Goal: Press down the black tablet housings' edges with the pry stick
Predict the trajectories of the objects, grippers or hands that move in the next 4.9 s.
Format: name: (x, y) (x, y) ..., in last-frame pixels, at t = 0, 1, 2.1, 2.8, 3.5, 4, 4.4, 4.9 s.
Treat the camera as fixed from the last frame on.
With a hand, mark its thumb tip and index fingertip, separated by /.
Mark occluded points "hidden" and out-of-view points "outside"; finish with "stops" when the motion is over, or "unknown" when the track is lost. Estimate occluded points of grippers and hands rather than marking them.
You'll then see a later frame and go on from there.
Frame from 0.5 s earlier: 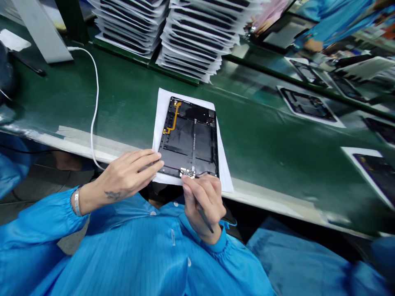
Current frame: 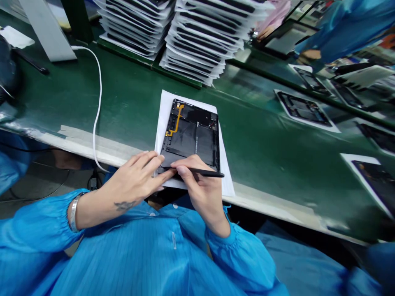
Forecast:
black pry stick: (197, 171) (203, 177) (229, 194) hidden hidden hidden hidden (183, 184)
black tablet housing on white sheet: (193, 140) (193, 141) (197, 147) (190, 143) (179, 143) (176, 139) (182, 139) (197, 148)
left hand: (161, 180)/(172, 167) (154, 175)/(163, 166) (158, 175)/(168, 167) (148, 179)/(159, 172) (148, 181)/(158, 173) (147, 182)/(158, 172) (148, 179)/(158, 173) (141, 179)/(158, 173)
right hand: (178, 163)/(171, 168) (183, 169)/(177, 173) (207, 183)/(193, 183) (179, 173)/(159, 160) (175, 170)/(164, 165) (166, 171)/(167, 176) (167, 172)/(165, 174) (179, 184)/(177, 180)

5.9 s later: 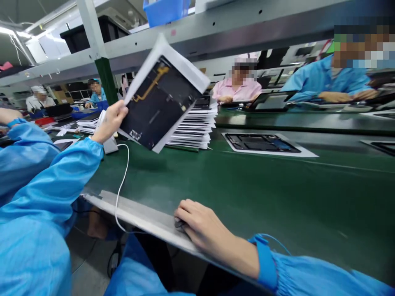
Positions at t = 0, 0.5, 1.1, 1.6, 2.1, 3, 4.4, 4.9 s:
black pry stick: (180, 224) (176, 232) (171, 223) (169, 213) (164, 219) hidden hidden (174, 229)
black tablet housing on white sheet: (160, 100) (157, 107) (155, 112) (152, 114) (171, 114) stops
right hand: (185, 220)/(182, 227) (182, 228)/(178, 230) (173, 221)/(171, 219) (174, 214)/(170, 216) (168, 221)/(164, 217) (165, 209)/(168, 214) unknown

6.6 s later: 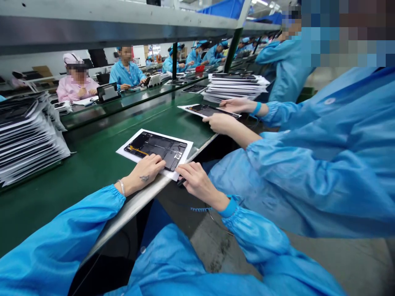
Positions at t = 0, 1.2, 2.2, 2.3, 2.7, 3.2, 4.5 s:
black pry stick: (181, 181) (131, 231) (70, 277) (71, 276) (65, 280) (51, 289) outside
black tablet housing on white sheet: (157, 150) (121, 181) (69, 214) (70, 213) (70, 214) (74, 213) (76, 209)
left hand: (162, 166)/(163, 169) (106, 184)/(103, 181) (32, 282)/(39, 282) (34, 278)/(38, 285) (27, 280)/(28, 281) (13, 289)/(17, 278) (25, 285)/(33, 280)
right hand: (185, 176)/(174, 171) (114, 223)/(114, 212) (52, 284)/(40, 287) (54, 282)/(41, 285) (59, 262)/(36, 268) (49, 265)/(48, 278) (49, 273)/(43, 276)

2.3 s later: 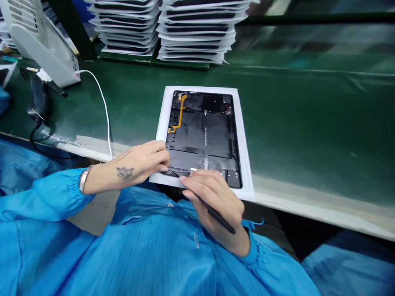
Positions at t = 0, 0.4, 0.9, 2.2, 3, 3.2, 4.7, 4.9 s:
black pry stick: (210, 210) (208, 210) (173, 184) (172, 194) hidden hidden hidden hidden
left hand: (167, 165)/(164, 169) (165, 164)/(167, 166) (156, 159)/(160, 155) (160, 163)/(163, 164) (160, 172)/(168, 157) (165, 175)/(174, 146) unknown
right hand: (185, 189)/(180, 184) (198, 182)/(183, 169) (177, 166)/(171, 173) (177, 173)/(167, 166) (192, 173)/(178, 150) (190, 171)/(166, 159) (170, 173)/(173, 173) (169, 172)/(170, 171)

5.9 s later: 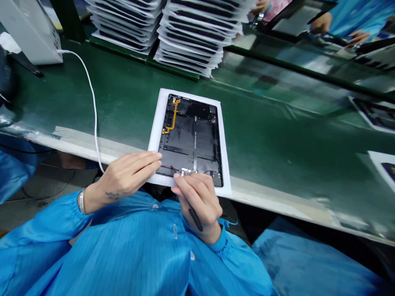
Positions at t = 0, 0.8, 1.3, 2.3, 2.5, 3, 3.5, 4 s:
black pry stick: (193, 214) (196, 170) (200, 175) (239, 195) hidden hidden hidden (195, 196)
black tablet housing on white sheet: (190, 139) (186, 135) (189, 135) (192, 141) (192, 140) (189, 139) (181, 138) (199, 145)
left hand: (151, 170)/(162, 164) (160, 176)/(174, 168) (154, 179)/(166, 169) (164, 184)/(170, 169) (149, 179)/(156, 168) (146, 179)/(155, 173) (147, 179)/(156, 173) (144, 175)/(150, 176)
right hand: (175, 185)/(171, 175) (176, 164)/(168, 167) (180, 170)/(173, 171) (209, 175)/(195, 169) (181, 173)/(180, 140) (181, 169)/(161, 160) (168, 172)/(162, 171) (187, 188)/(185, 167)

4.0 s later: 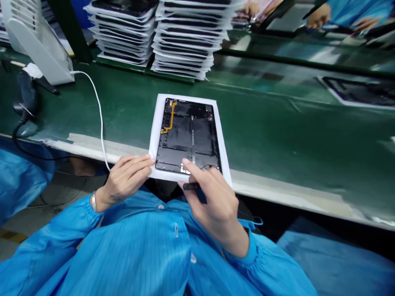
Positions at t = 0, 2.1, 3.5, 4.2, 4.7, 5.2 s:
black pry stick: (192, 187) (172, 161) (178, 166) (174, 168) stops
black tablet housing on white sheet: (188, 137) outside outside stops
left hand: (147, 172)/(152, 173) outside (228, 119)/(236, 119) (229, 120)/(239, 120) (229, 121)/(236, 121) (228, 120)/(235, 121)
right hand: (185, 180)/(181, 159) (170, 153)/(171, 156) (175, 156)/(176, 162) (172, 158)/(170, 160) stops

